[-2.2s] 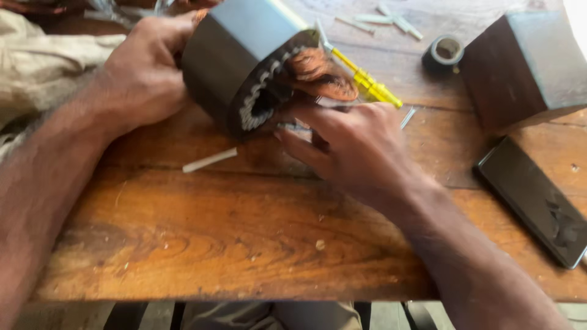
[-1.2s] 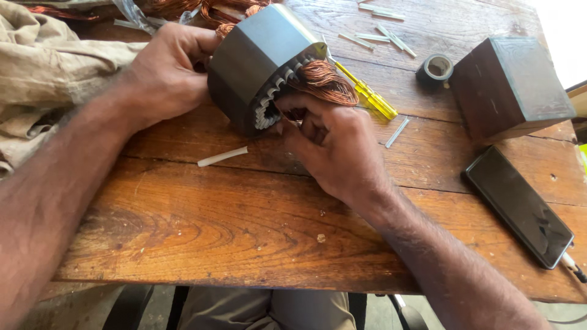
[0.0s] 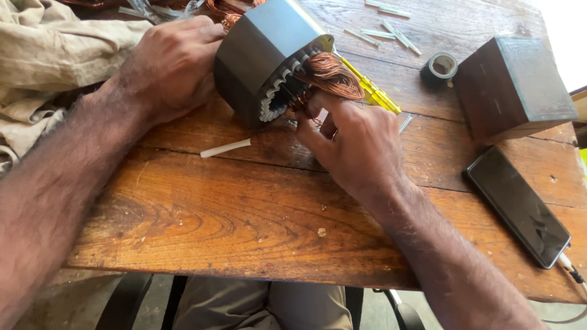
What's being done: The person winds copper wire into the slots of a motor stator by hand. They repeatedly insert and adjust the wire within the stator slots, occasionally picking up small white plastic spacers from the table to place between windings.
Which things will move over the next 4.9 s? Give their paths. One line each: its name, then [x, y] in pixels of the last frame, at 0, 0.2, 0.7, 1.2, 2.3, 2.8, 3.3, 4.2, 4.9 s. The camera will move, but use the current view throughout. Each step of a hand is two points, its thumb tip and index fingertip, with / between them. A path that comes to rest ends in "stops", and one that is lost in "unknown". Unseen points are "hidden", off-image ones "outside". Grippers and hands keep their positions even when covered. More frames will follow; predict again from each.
dark metal motor stator: [271, 61] [270, 62] [271, 61] [271, 61] [265, 59] [263, 62] [259, 43] stops
copper wire winding coil: [332, 76] [331, 76] [333, 76] [332, 75] [324, 74] [313, 92] [324, 68] stops
beige cloth: [50, 64] [50, 64] [50, 64] [50, 64] [50, 64] [50, 64] [50, 64] [100, 45] [78, 64]
left hand: [228, 57]/[227, 56] [244, 67]/[229, 69] [241, 60]/[237, 61] [223, 33]/[237, 40] [252, 33]/outside unknown
right hand: [302, 122]/[313, 111] [300, 116]/[304, 94] [298, 113]/[288, 90] [311, 118]/[306, 107] [322, 87]/[337, 52] [341, 70]/[321, 48] [351, 80]/[361, 51] [204, 93]/[223, 6] [215, 109]/[201, 74]

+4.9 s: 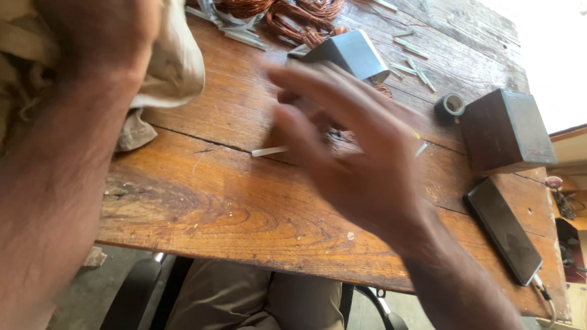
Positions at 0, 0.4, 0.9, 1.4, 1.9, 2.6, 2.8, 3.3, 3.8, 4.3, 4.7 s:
dark metal motor stator: [347, 60] [347, 60] [347, 60] [347, 60] [347, 87] [332, 94] [333, 98] [324, 86] [319, 84] [350, 94] [353, 100]
copper wire winding coil: [382, 91] [382, 91] [382, 91] [382, 91] [381, 106] [386, 108] [385, 110] [397, 112] [354, 104] [379, 106] [378, 106]
beige cloth: [160, 64] [160, 85] stops
white plastic spacer strip: [270, 150] [270, 150] [279, 151] [226, 68] hidden hidden hidden hidden hidden hidden [266, 110]
left hand: [191, 2]/[176, 2] [267, 164]/[254, 145] [262, 158]/[257, 145] [230, 83]/[216, 72] [306, 80]/[295, 75] [288, 75]/[263, 78] [280, 73]/[260, 79] [286, 77]/[280, 86] [287, 65]/[282, 83] [305, 73]/[306, 86] [323, 68]/[320, 83]
right hand: [300, 125]/[296, 95] [434, 86]/[441, 74] [435, 94]/[444, 78] [436, 100]/[455, 76] [406, 127]/[425, 125] [381, 124]/[418, 89] [378, 126]/[417, 93] [365, 120]/[406, 83] [326, 146]/[346, 138] [327, 128]/[337, 114] [333, 127]/[335, 122]

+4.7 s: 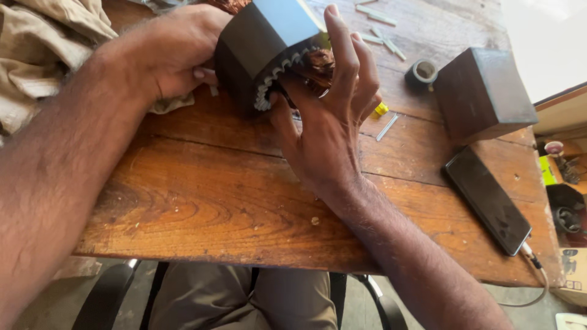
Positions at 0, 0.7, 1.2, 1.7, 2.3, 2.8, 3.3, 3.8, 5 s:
left hand: [262, 35]/[262, 53] [256, 36]/[259, 51] [246, 12]/[257, 37] [238, 40]/[251, 12] [257, 58]/[257, 54] [230, 39]/[243, 32] [234, 42]/[242, 38] [255, 22]/outside [252, 25]/outside
right hand: [283, 100]/[284, 94] [297, 124]/[307, 119] [308, 111]/[325, 116] [282, 87]/[293, 83] [297, 77]/[300, 44] [308, 107]/[319, 102] [309, 98]/[321, 100] [313, 89]/[324, 91] [324, 82]/[337, 47]

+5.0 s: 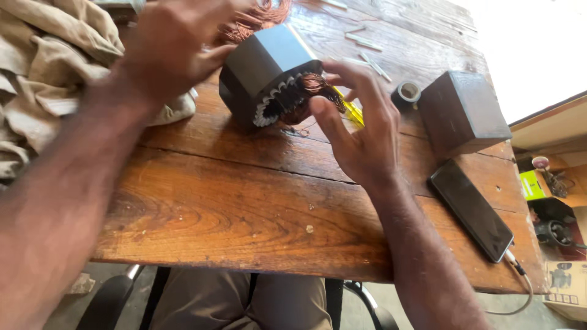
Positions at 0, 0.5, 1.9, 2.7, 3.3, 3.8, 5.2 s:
left hand: [254, 51]/[244, 6] outside [252, 82]/[251, 71] [253, 60]/[251, 38] [256, 59]/[251, 45] [246, 84]/[256, 76] [246, 83]/[262, 78]
right hand: [318, 101]/[329, 70] [366, 84]/[367, 81] [295, 133]/[295, 129] [282, 122]/[294, 121] [293, 123]/[298, 115] [283, 113]/[283, 100] [289, 118]/[288, 113]

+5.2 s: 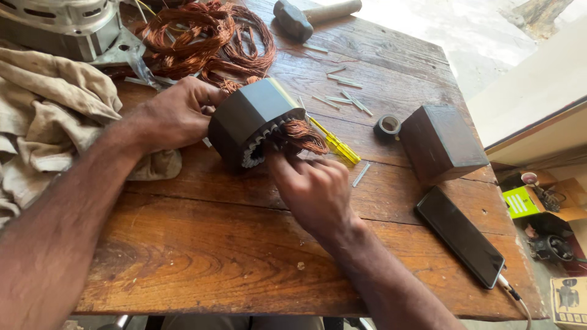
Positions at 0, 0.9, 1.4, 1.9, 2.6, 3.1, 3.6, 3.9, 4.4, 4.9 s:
dark metal motor stator: [255, 123] [255, 124] [255, 123] [254, 123] [252, 121] [251, 120] [245, 121] [236, 124] [243, 126] [248, 123]
left hand: [236, 127]/[251, 121] [234, 109]/[236, 112] [229, 92]/[227, 91] [232, 80]/[245, 56] [226, 91]/[222, 58] [236, 123]/[232, 120] [232, 117]/[224, 119] [218, 117]/[200, 119] [222, 125]/[205, 128] [213, 120]/[215, 113]
right hand: [278, 158]/[276, 153] [281, 157]/[289, 169] [296, 150]/[306, 163] [303, 143]/[309, 137] [293, 147]/[295, 117] [325, 141]/[328, 129] [321, 141]/[324, 130] [316, 142]/[317, 133] stops

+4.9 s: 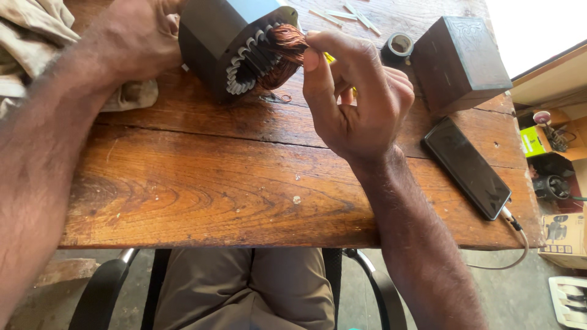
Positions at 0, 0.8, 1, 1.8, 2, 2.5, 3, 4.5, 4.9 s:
dark metal motor stator: [235, 44] [237, 40] [238, 38] [238, 37] [238, 37] [239, 33] [239, 32] [229, 37] [232, 38]
left hand: [193, 40]/[196, 32] [188, 48]/[202, 18] [207, 46]/[205, 16] [214, 45]/[225, 21] [214, 43]/[222, 17] [217, 35]/[221, 33] [231, 20]/[231, 18] [206, 42]/[208, 39] [208, 44]/[215, 44]
right hand: [312, 53]/[314, 42] [299, 63]/[299, 51] [298, 61]/[298, 51] [292, 63]/[292, 53] [296, 63]/[295, 52] [280, 73]/[277, 66] [264, 88]/[261, 68] [255, 95]/[259, 74] [253, 100]/[258, 73]

